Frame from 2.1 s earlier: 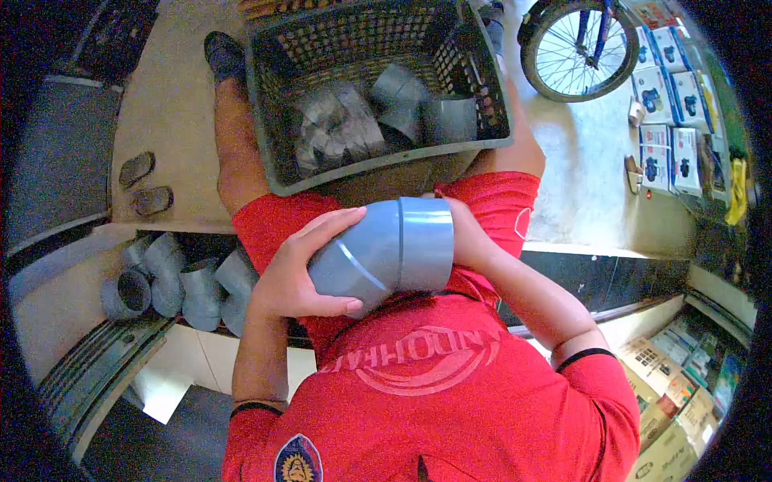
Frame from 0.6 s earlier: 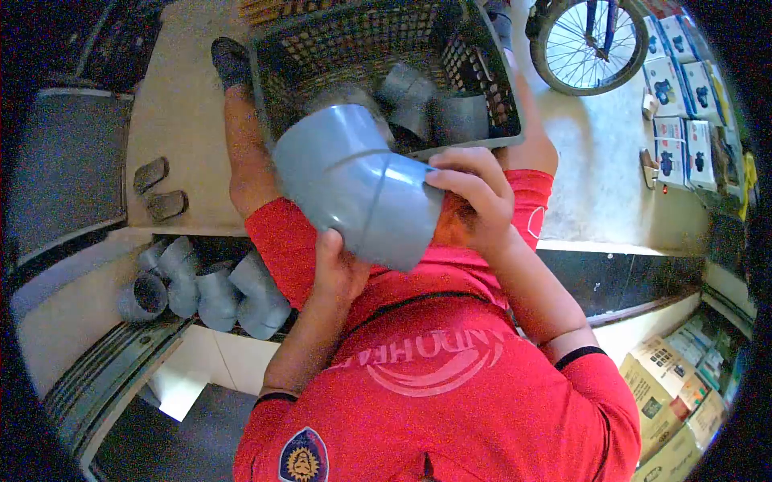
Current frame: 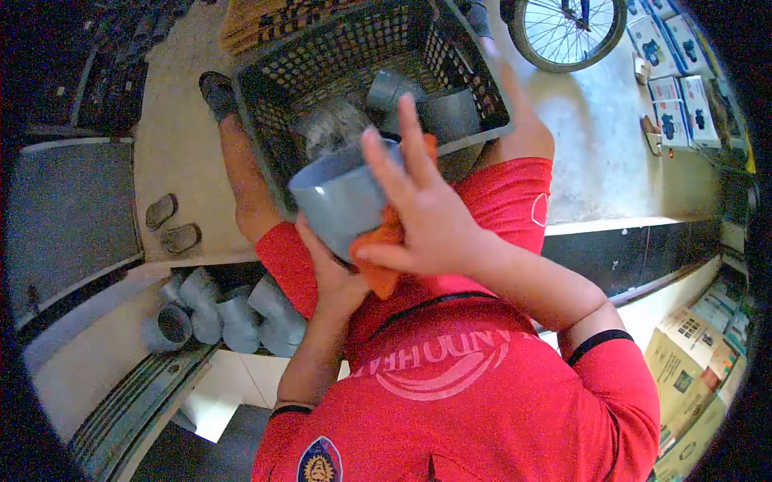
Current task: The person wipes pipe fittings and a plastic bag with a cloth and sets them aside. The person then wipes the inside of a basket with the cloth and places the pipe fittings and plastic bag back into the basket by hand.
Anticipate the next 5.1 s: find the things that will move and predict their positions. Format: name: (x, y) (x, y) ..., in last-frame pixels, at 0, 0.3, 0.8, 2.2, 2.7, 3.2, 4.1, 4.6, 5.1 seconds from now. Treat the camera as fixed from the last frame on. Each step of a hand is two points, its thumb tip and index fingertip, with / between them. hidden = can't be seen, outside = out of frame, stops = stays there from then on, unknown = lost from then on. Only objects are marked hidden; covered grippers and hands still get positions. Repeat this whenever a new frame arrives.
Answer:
gray PVC elbow fitting: (344, 202) (370, 255) (362, 247) (351, 281) (371, 261) (254, 269) (184, 331) (171, 325) (175, 319)
orange cloth: (384, 251) (430, 228) (405, 274) (422, 231) (446, 220) (381, 275) (421, 219) (397, 171) (416, 107)
left hand: (389, 251)/(311, 198) (367, 285)/(337, 220) (342, 256)/(340, 210) (346, 345)/(345, 249) (367, 314)/(353, 205) (297, 312)/(230, 223) (188, 328)/(155, 329) (193, 328)/(156, 319) (191, 320)/(157, 310)
right hand: (364, 242)/(370, 130) (396, 201)/(380, 132) (386, 274)/(400, 171) (433, 176)/(386, 165) (432, 167)/(365, 152) (385, 224)/(348, 237) (429, 220)/(410, 204) (382, 148)/(387, 161) (385, 98)/(376, 74)

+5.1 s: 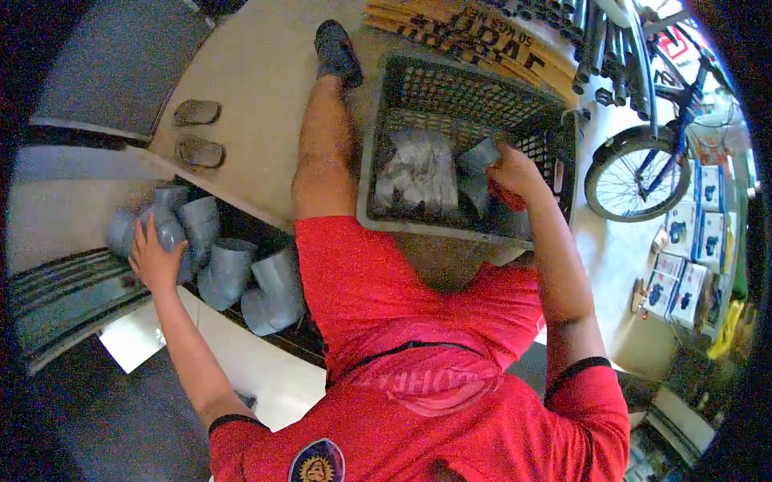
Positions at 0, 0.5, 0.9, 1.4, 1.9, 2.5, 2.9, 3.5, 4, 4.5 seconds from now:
gray PVC elbow fitting: (479, 172) (484, 178) (494, 141) (455, 247) (428, 274) (434, 288) (431, 280) (452, 296) (447, 289) (475, 305)
orange cloth: (507, 193) (484, 162) (522, 168) (552, 279) (478, 308) (487, 286) (504, 293) (513, 293) (519, 294) hidden
left hand: (180, 245)/(149, 213) (188, 237)/(161, 209) (191, 224)/(166, 198) (412, 283)/(439, 194) (428, 322)/(437, 208) (433, 334)/(468, 235) (438, 322)/(472, 228) (480, 331)/(496, 243) (472, 321)/(495, 245) (486, 341)/(506, 265)
right hand: (490, 170)/(493, 145) (476, 161)/(487, 144) (513, 163)/(524, 156) (510, 304)/(537, 271) (482, 314)/(490, 297) (464, 361)/(469, 305) (530, 314)/(525, 288) (494, 335)/(477, 293) (504, 297)/(516, 266) (516, 266)/(524, 236)

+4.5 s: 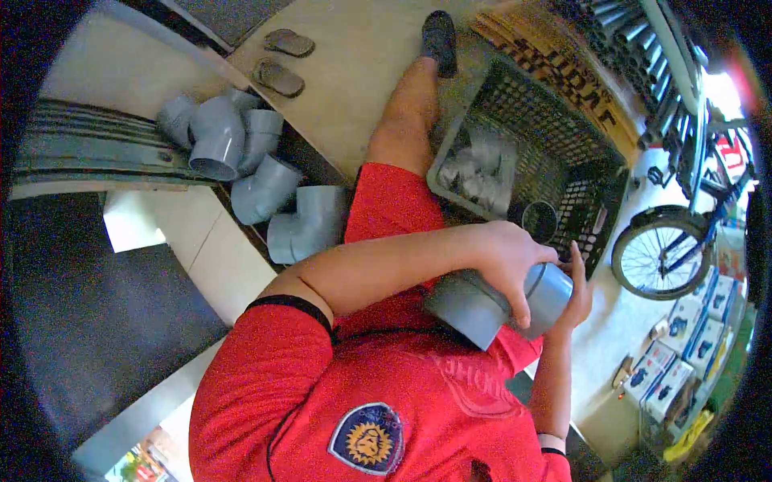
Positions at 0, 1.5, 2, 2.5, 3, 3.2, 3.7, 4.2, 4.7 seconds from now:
gray PVC elbow fitting: (501, 301) (501, 232) (502, 255) (502, 307) (487, 276) (492, 267) (503, 242) (483, 278) (500, 276)
orange cloth: hidden hidden hidden hidden (482, 289) (528, 327) (568, 293) (534, 321) (535, 329)
left hand: (516, 324)/(548, 264) (478, 238)/(478, 197) (457, 286)/(479, 199) (468, 332)/(538, 249) unknown
right hand: (553, 272)/(568, 247) (507, 298)/(513, 270) (495, 270)/(498, 245) (484, 286)/(481, 255) (514, 323)/(487, 294) (548, 306)/(514, 273) (541, 303)/(535, 295) (542, 318)/(524, 266) (517, 337)/(527, 292)

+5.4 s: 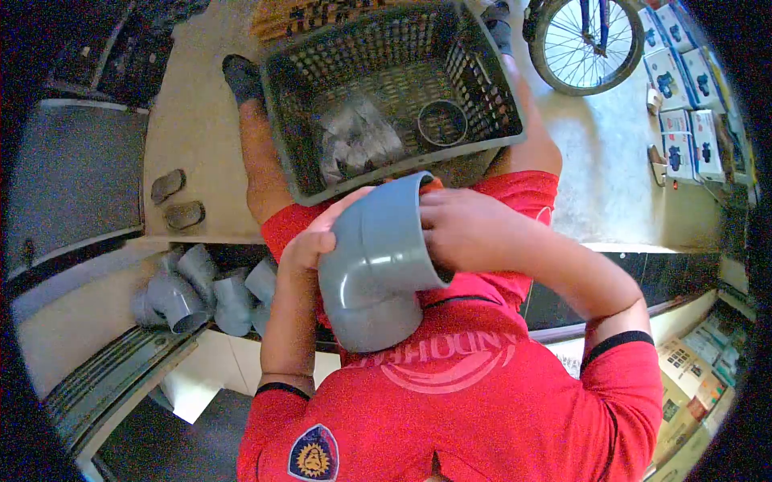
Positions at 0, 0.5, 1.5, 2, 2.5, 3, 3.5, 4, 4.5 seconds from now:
gray PVC elbow fitting: (376, 263) (377, 261) (393, 257) (378, 257) (215, 276) (218, 304) (226, 306) stops
orange cloth: (432, 186) (453, 253) (427, 151) (454, 150) (470, 149) (457, 146) (465, 145) (458, 141) (469, 128)
left hand: (328, 237)/(372, 191) (331, 233)/(370, 196) (360, 240)/(401, 187) (370, 290)/(370, 179) (232, 310)/(187, 269) (246, 306)/(212, 287) (256, 306)/(216, 293) (265, 280)/(220, 270) (363, 283)/(358, 258)
right hand: (428, 256)/(410, 240) (445, 265)/(431, 259) (420, 172)/(415, 143) (462, 199)/(449, 180) (473, 156)/(469, 141) (462, 154)/(460, 134) (469, 160)/(470, 129) (449, 106)/(444, 87) (454, 114)/(449, 102)

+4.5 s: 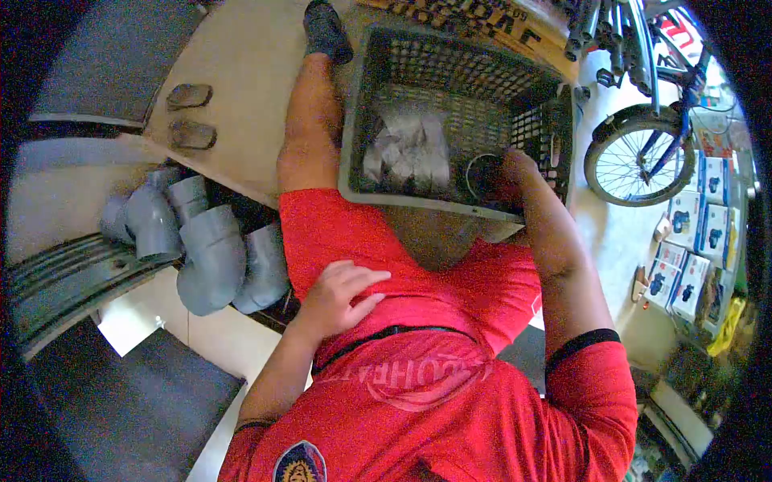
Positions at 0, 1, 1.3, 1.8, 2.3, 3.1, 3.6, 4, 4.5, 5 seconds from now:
gray straight PVC coupling: (486, 177) (451, 218) (428, 236) (442, 247) (411, 253) (395, 242) (454, 239) (450, 281) (460, 290) (441, 315)
orange cloth: (507, 187) (451, 277) (491, 237) (510, 186) (499, 252) (475, 243) (487, 302) (507, 289) (532, 278) (480, 274)
left hand: (380, 300)/(386, 276) (417, 200)/(453, 189) (421, 262)/(399, 205) (420, 277)/(402, 197) (324, 249)/(383, 203) (347, 221)/(396, 186) (452, 299)/(409, 179) (450, 345)/(427, 187) (422, 342)/(428, 222) (419, 336)/(443, 275)
right hand: (501, 169)/(501, 155) (477, 251)/(492, 189) (505, 194)/(503, 168) (507, 219)/(499, 176) (492, 231)/(501, 201) (487, 233)/(463, 205) (462, 328)/(500, 269) (503, 233)/(464, 215) (533, 292)/(518, 219) (453, 266)/(440, 244)

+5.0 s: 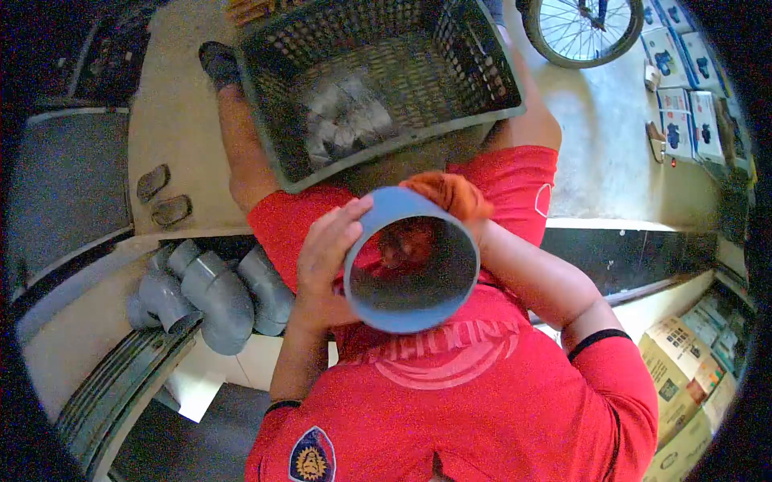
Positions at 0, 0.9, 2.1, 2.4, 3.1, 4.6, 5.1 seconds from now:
gray straight PVC coupling: (411, 260) (419, 248) (446, 176) (431, 160) (402, 190) (217, 353) (207, 354)
orange cloth: (444, 199) (359, 256) (479, 245) (469, 226) (423, 267) (372, 113) (370, 96)
left hand: (390, 293)/(360, 221) (360, 297)/(305, 191) (372, 194)/(340, 154) (381, 194)/(343, 143) (337, 233)/(362, 162) (240, 353)/(224, 370) (207, 386)/(196, 406)
right hand: (407, 205)/(386, 189) (374, 273)/(339, 241) (410, 209)/(392, 165) (428, 203)/(428, 145) (413, 187)/(369, 163) (348, 107)/(336, 96) (357, 96)/(362, 98)

